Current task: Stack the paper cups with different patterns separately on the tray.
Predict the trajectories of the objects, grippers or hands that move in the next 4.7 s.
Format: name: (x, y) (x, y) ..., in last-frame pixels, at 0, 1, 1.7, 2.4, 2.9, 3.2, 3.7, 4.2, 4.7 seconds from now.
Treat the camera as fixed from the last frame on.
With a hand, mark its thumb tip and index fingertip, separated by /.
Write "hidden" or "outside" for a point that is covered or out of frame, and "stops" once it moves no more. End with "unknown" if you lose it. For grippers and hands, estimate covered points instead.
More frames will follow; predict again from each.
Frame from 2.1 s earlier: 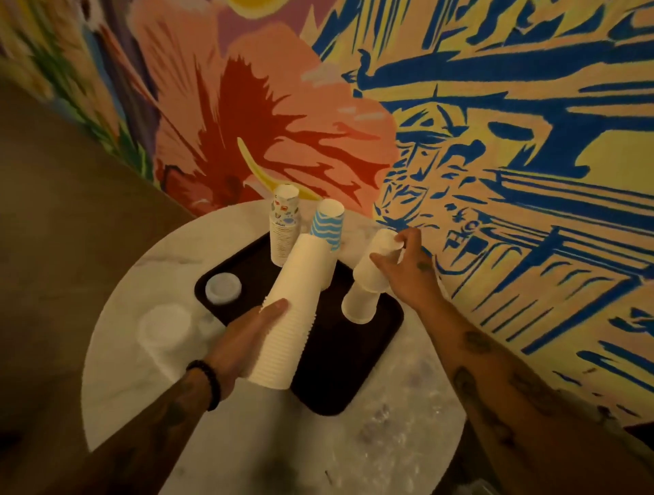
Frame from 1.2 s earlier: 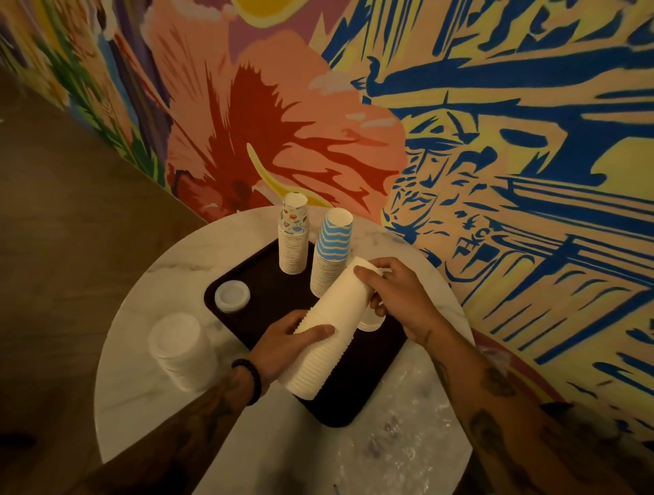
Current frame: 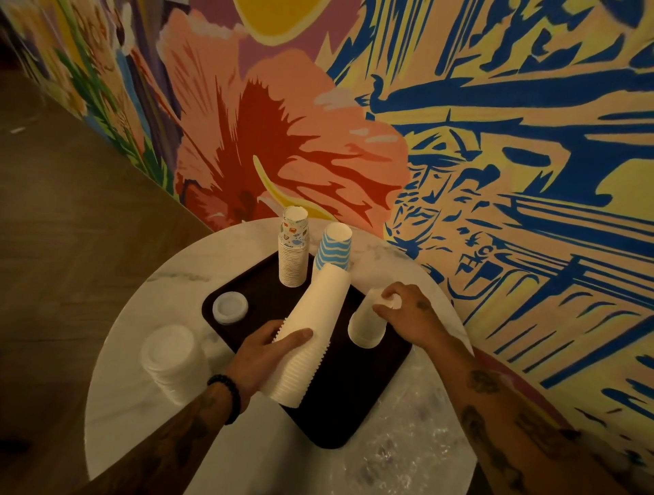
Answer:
stack of white paper cups: (307, 337) (327, 343) (308, 330) (324, 343) (317, 343) (309, 336) (309, 328) (327, 336) (319, 346)
white paper cup: hidden hidden (374, 298) (370, 309) (366, 318) (366, 318) hidden hidden hidden
white paper cup: hidden hidden hidden (343, 305) (384, 269) (384, 277) (368, 314) hidden hidden
white paper cup: hidden hidden hidden hidden hidden hidden hidden (346, 303) (366, 282)
left hand: (314, 327)/(299, 323) (334, 332)/(325, 321) (309, 332)/(303, 324) (335, 345)/(318, 317) (325, 341)/(311, 324) (311, 334)/(297, 322) (314, 330)/(298, 312) (338, 340)/(319, 314) (328, 343)/(311, 328)
right hand: (373, 304)/(382, 296) (355, 271)/(360, 273) (359, 290)/(387, 266) (342, 282)/(356, 275) (385, 247)/(403, 241) (372, 268)/(402, 245) (362, 267)/(376, 260) (349, 273)/(355, 280) (374, 253)/(383, 250)

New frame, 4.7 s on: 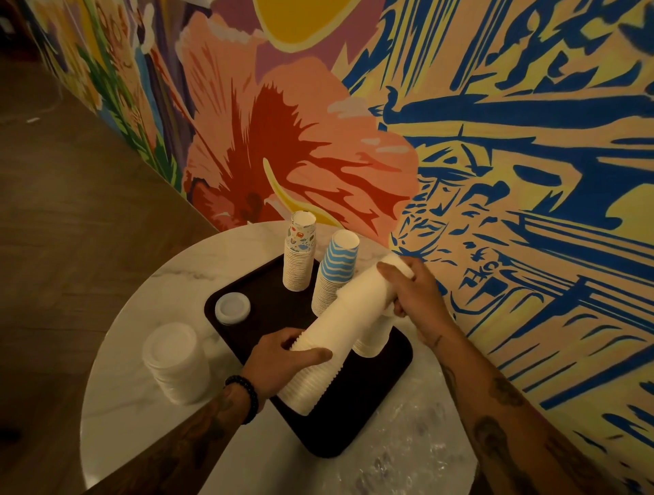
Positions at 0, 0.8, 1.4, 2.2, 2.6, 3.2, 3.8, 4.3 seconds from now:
stack of white paper cups: (321, 353) (317, 337) (335, 343) (316, 333) (328, 333) (338, 344) (331, 347) (337, 344)
white paper cup: (372, 292) (373, 322) hidden hidden hidden hidden hidden hidden
white paper cup: hidden hidden (354, 310) (381, 304) (377, 322) hidden hidden hidden
left hand: (331, 350)/(314, 334) (320, 331)/(308, 324) (346, 351)/(328, 318) (319, 335)/(304, 319) (331, 340)/(316, 318) (343, 355)/(329, 318) (339, 359)/(328, 324) (343, 357)/(328, 324)
right hand: (381, 263)/(389, 260) (372, 296)/(398, 278) (361, 277)/(369, 279) (367, 289)/(393, 268) (375, 269)/(379, 270) (363, 276)/(364, 279) (361, 283)/(358, 281) (358, 282)/(366, 283)

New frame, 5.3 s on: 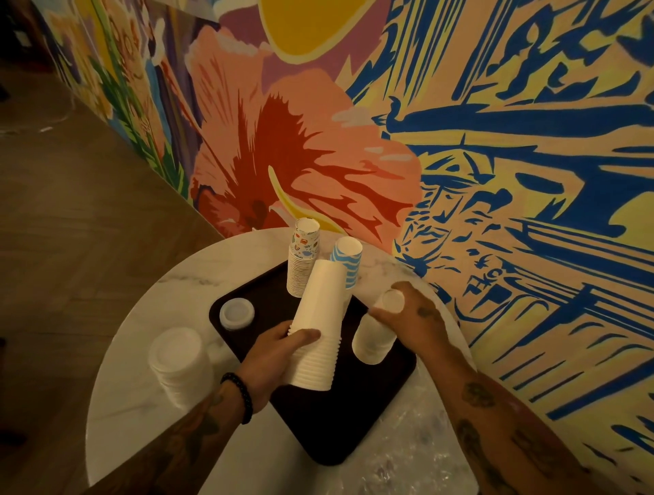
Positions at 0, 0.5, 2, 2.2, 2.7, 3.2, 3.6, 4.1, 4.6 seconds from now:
stack of white paper cups: (318, 326) (339, 338) (325, 333) (334, 343) (342, 354) (323, 340) (321, 335) (334, 341) (331, 346)
white paper cup: hidden (353, 315) (380, 328) hidden hidden hidden hidden hidden hidden
white paper cup: hidden hidden hidden (346, 317) (360, 325) (403, 275) (382, 324) stops
white paper cup: hidden hidden hidden hidden hidden hidden hidden (345, 317) (399, 274)
left hand: (325, 337)/(316, 327) (351, 357)/(329, 317) (329, 340)/(317, 327) (342, 352)/(323, 327) (346, 372)/(332, 329) (332, 350)/(312, 331) (325, 346)/(310, 324) (342, 361)/(320, 319) (341, 361)/(324, 334)
right hand: (365, 308)/(388, 289) (363, 274)/(366, 283) (369, 276)/(380, 280) (354, 286)/(365, 293) (360, 294)/(373, 297) (389, 259)/(418, 238) (384, 282)/(410, 268) (346, 282)/(359, 286) (413, 243)/(423, 240)

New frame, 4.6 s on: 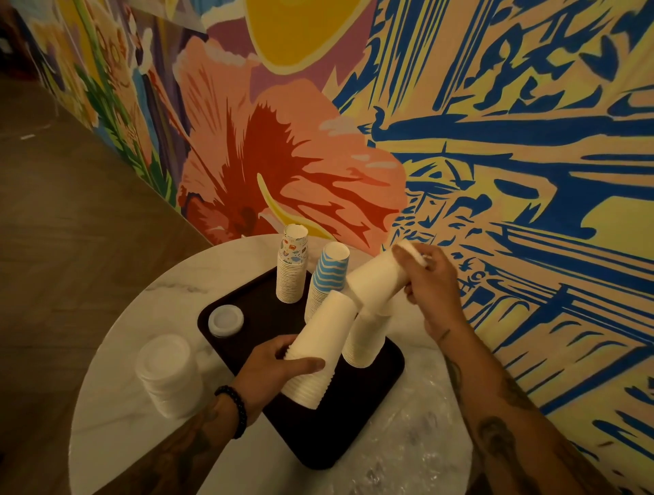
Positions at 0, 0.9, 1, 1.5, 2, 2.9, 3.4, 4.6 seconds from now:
stack of white paper cups: (319, 349) (316, 325) (319, 322) (332, 328) (328, 346) (311, 323) (315, 306) (324, 330)
white paper cup: (384, 277) (365, 331) (365, 331) hidden hidden hidden hidden hidden
white paper cup: hidden hidden hidden (346, 307) (355, 301) (375, 318) (382, 313) (382, 313)
left hand: (329, 363)/(312, 338) (327, 340)/(306, 315) (332, 339)/(310, 312) (341, 358)/(317, 312) (336, 363)/(319, 320) (317, 341)/(304, 321) (315, 324)/(321, 320) (338, 367)/(314, 315)
right hand: (397, 247)/(406, 244) (345, 289)/(357, 286) (335, 289)/(345, 287) (337, 292)/(351, 289) (350, 282)/(359, 279) (370, 295)/(403, 275) (329, 312)/(333, 320) (328, 303)/(344, 285)

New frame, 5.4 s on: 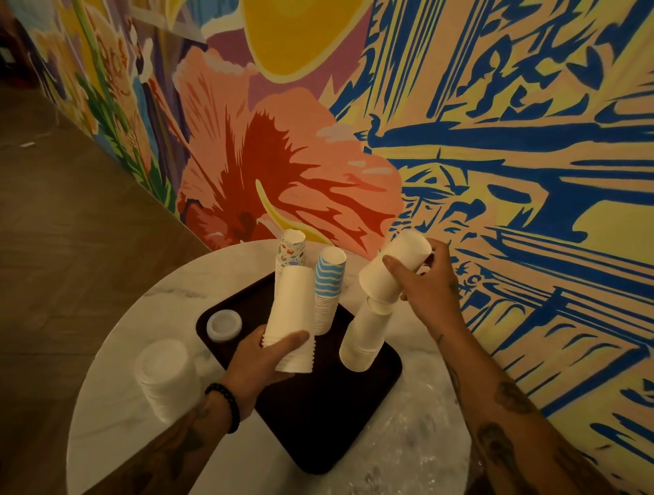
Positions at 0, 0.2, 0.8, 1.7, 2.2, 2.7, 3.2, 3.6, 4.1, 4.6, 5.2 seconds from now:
stack of white paper cups: (292, 319) (289, 312) (313, 333) (300, 324) (304, 312) (329, 325) (327, 337) (330, 323) (329, 321) (318, 321) (312, 306)
white paper cup: (394, 265) (379, 302) (368, 323) (368, 323) hidden hidden hidden hidden hidden hidden hidden
white paper cup: hidden hidden hidden (396, 265) (371, 317) hidden hidden hidden hidden hidden hidden
white paper cup: hidden hidden hidden hidden hidden (341, 309) (357, 296) (344, 305) (344, 303) (387, 265) (371, 316)
left hand: (307, 337)/(294, 327) (302, 329)/(296, 325) (327, 361)/(304, 326) (319, 347)/(304, 330) (312, 339)/(303, 322) (338, 353)/(323, 309) (331, 345)/(323, 322) (326, 334)/(323, 320) (324, 337)/(318, 315) (311, 339)/(304, 323) (295, 319)/(300, 311)
right hand: (388, 255)/(418, 238) (371, 295)/(397, 276) (349, 306)/(368, 290) (393, 242)/(419, 232) (362, 295)/(390, 275) (347, 279)/(353, 283) (367, 264)/(372, 272) (351, 276)/(355, 284) (350, 274)/(353, 276) (399, 239)/(412, 238) (361, 304)/(393, 282)

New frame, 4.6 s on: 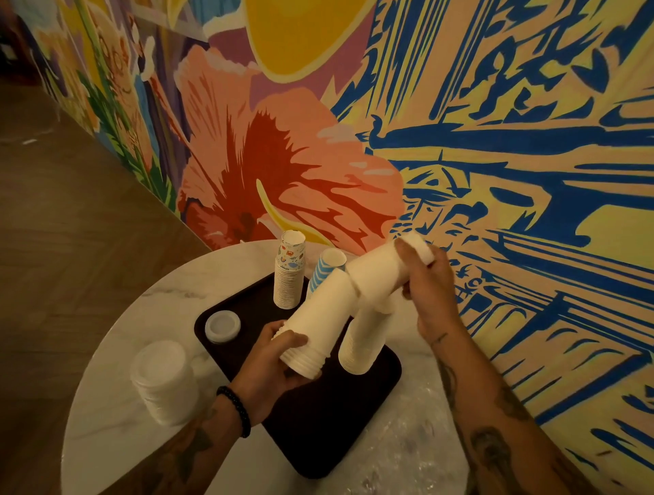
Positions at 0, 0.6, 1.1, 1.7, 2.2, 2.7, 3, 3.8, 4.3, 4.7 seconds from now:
stack of white paper cups: (317, 325) (311, 309) (330, 318) (310, 313) (320, 320) (318, 336) (311, 319) (330, 321) (332, 317) (329, 315)
white paper cup: (387, 268) (371, 320) (370, 324) (369, 330) hidden hidden hidden hidden hidden hidden
white paper cup: hidden hidden (347, 303) (391, 282) (371, 322) (371, 322) (371, 322) hidden hidden hidden
white paper cup: hidden hidden hidden hidden hidden (360, 311) (403, 259) (376, 330) stops
left hand: (310, 342)/(303, 326) (293, 322)/(298, 314) (318, 325)/(317, 313) (292, 316)/(300, 311) (302, 324)/(304, 316) (309, 334)/(312, 321) (285, 320)/(294, 321) (313, 331)/(311, 304) stops
right hand: (400, 242)/(413, 240) (360, 307)/(393, 285) (362, 266)/(370, 266) (382, 262)/(417, 257) (373, 277)/(380, 285) (370, 279)/(376, 284) (407, 235)/(425, 219) (366, 266)/(362, 275) (359, 273)/(370, 276) (358, 266)/(367, 272)

